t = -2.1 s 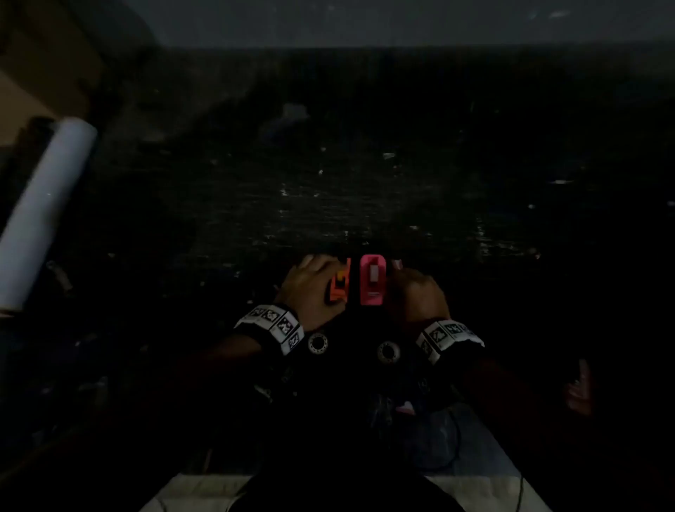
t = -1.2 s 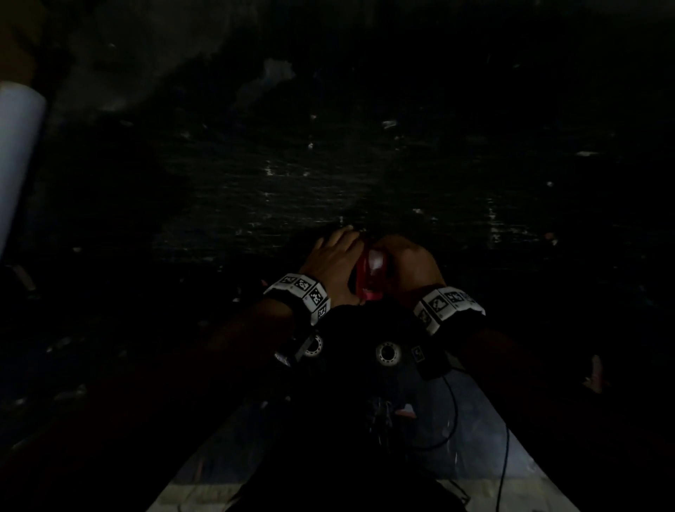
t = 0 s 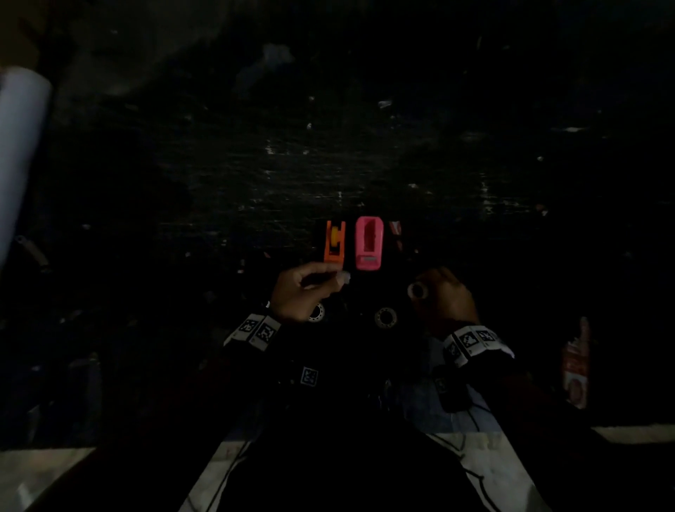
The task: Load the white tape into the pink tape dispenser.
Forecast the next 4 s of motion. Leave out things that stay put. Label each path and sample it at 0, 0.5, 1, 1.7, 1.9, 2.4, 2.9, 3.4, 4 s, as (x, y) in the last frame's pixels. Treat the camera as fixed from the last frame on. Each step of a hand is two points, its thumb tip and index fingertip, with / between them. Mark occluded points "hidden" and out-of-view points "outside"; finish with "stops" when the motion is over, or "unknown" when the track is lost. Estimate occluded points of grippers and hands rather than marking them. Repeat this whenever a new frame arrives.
white tape roll: (385, 318) (385, 317) (363, 280) (370, 267) (365, 271) (360, 277) (368, 267) (386, 249) (368, 228)
left hand: (340, 276)/(340, 265) (336, 287)/(338, 275) (329, 281)/(332, 270) (339, 283)/(343, 271) (345, 281)/(345, 269) (349, 284)/(346, 270) (361, 286)/(360, 259) (368, 269)/(367, 211) (368, 262)/(364, 217)
right hand: (414, 299)/(418, 286) (384, 334)/(378, 304) (363, 296)/(363, 271) (383, 266)/(377, 259) (377, 275)/(376, 272) (368, 288)/(368, 270) (366, 267)/(375, 258) (388, 246)/(401, 239) (370, 222)/(377, 222)

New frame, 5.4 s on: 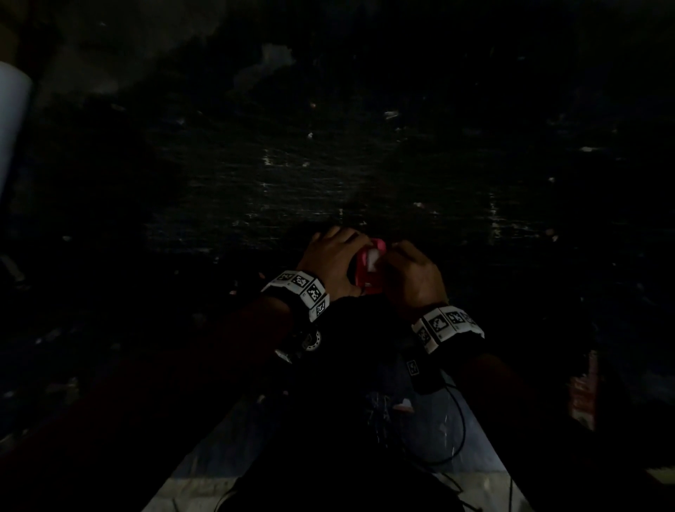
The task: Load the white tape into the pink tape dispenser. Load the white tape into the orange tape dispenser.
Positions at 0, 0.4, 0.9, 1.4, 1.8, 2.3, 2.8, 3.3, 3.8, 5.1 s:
orange tape dispenser body: (336, 271) (336, 271) (336, 271) (336, 271) (339, 268) (341, 289) (355, 294) (345, 297) (357, 297) (347, 327)
orange dispenser side plate: (327, 268) (327, 268) (327, 268) (327, 268) (331, 266) (327, 283) (264, 300) (261, 298) (258, 296) hidden
white tape roll: (311, 340) (311, 340) (311, 340) (311, 340) (311, 340) (311, 340) (311, 340) (311, 340) (311, 340) (328, 303)
yellow tape roll: (336, 260) (336, 260) (336, 260) (336, 260) (340, 256) (342, 267) (352, 270) (342, 276) (279, 328) (278, 352)
left hand: (370, 292)/(368, 243) (367, 293)/(367, 243) (363, 295)/(366, 244) (324, 305)/(332, 236) (333, 299)/(334, 241) (338, 305)/(334, 239) (281, 317)/(277, 276) (328, 294)/(326, 255) (287, 333)/(289, 318) (330, 319)/(327, 283)
right hand: (376, 272)/(378, 267) (375, 299)/(373, 297) (371, 291)/(383, 277) (375, 289)/(375, 279) (386, 279)/(389, 267) (351, 300)/(351, 247) (358, 303)/(362, 253) (349, 305)/(351, 254) (359, 305)/(364, 257) (352, 332)/(352, 280)

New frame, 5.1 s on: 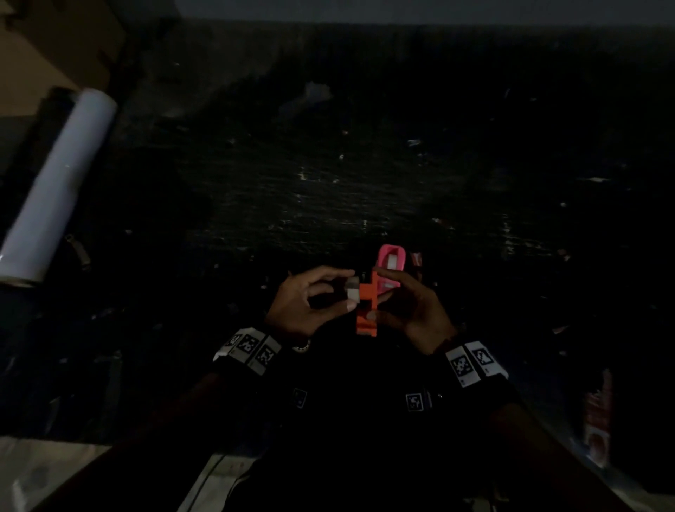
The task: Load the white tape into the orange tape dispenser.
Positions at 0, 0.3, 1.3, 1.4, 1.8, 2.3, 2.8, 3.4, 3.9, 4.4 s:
orange tape dispenser body: (369, 304) (370, 303) (363, 299) (364, 299) (367, 296) (365, 298) (359, 294) (349, 269) (350, 267) (349, 273)
orange dispenser side plate: hidden hidden (287, 299) (287, 296) (336, 287) (350, 291) (349, 289) (342, 266) (343, 265) (342, 272)
white tape roll: (352, 289) (354, 289) (360, 285) (362, 286) (366, 282) (367, 283) (362, 283) (352, 264) (352, 267) (351, 270)
left hand: (354, 302)/(352, 272) (352, 302)/(354, 271) (297, 307)/(297, 278) (295, 307)/(298, 279) (334, 303)/(336, 257) (350, 304)/(352, 256) (349, 302)/(352, 257) (345, 281)/(347, 247) (337, 301)/(347, 245) (341, 301)/(346, 256)
right hand: (371, 319)/(374, 273) (370, 316)/(375, 269) (364, 311)/(369, 265) (369, 312)/(372, 268) (368, 308)/(375, 261) (367, 312)/(373, 265) (366, 310)/(369, 266) (358, 283)/(361, 252) (360, 269)/(365, 246) (351, 260)/(352, 258)

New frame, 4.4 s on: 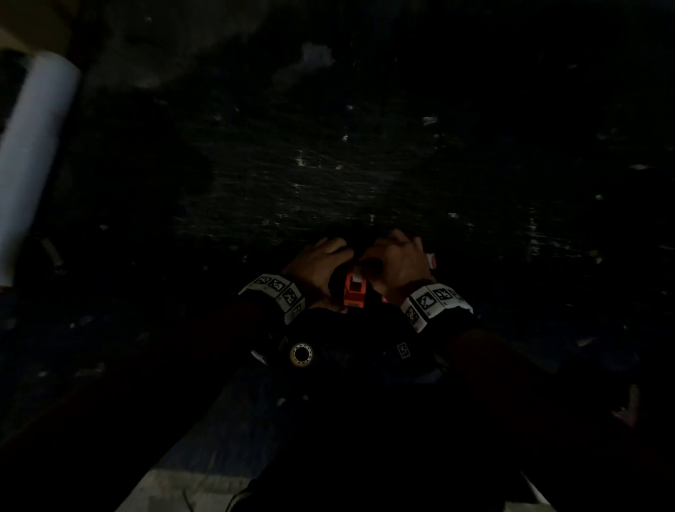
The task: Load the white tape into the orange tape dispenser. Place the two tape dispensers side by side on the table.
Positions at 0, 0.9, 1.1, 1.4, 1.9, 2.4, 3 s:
white tape roll with plain rim: hidden (450, 342) (450, 342) (450, 342) (450, 342) (448, 347) (312, 293)
yellow tape roll: (302, 354) (302, 354) (302, 354) (302, 354) (302, 354) (302, 359) (276, 290)
left hand: (345, 312)/(350, 258) (345, 309)/(365, 253) (346, 309)/(364, 252) (346, 310)/(364, 253) (341, 311)/(360, 245) (313, 380)/(310, 343) (282, 300)/(281, 290)
right hand: (357, 268)/(358, 264) (356, 328)/(355, 330) (355, 328)/(356, 331) (355, 316)/(369, 322) (359, 322)/(373, 313) (443, 361)/(447, 342) (315, 303)/(313, 283)

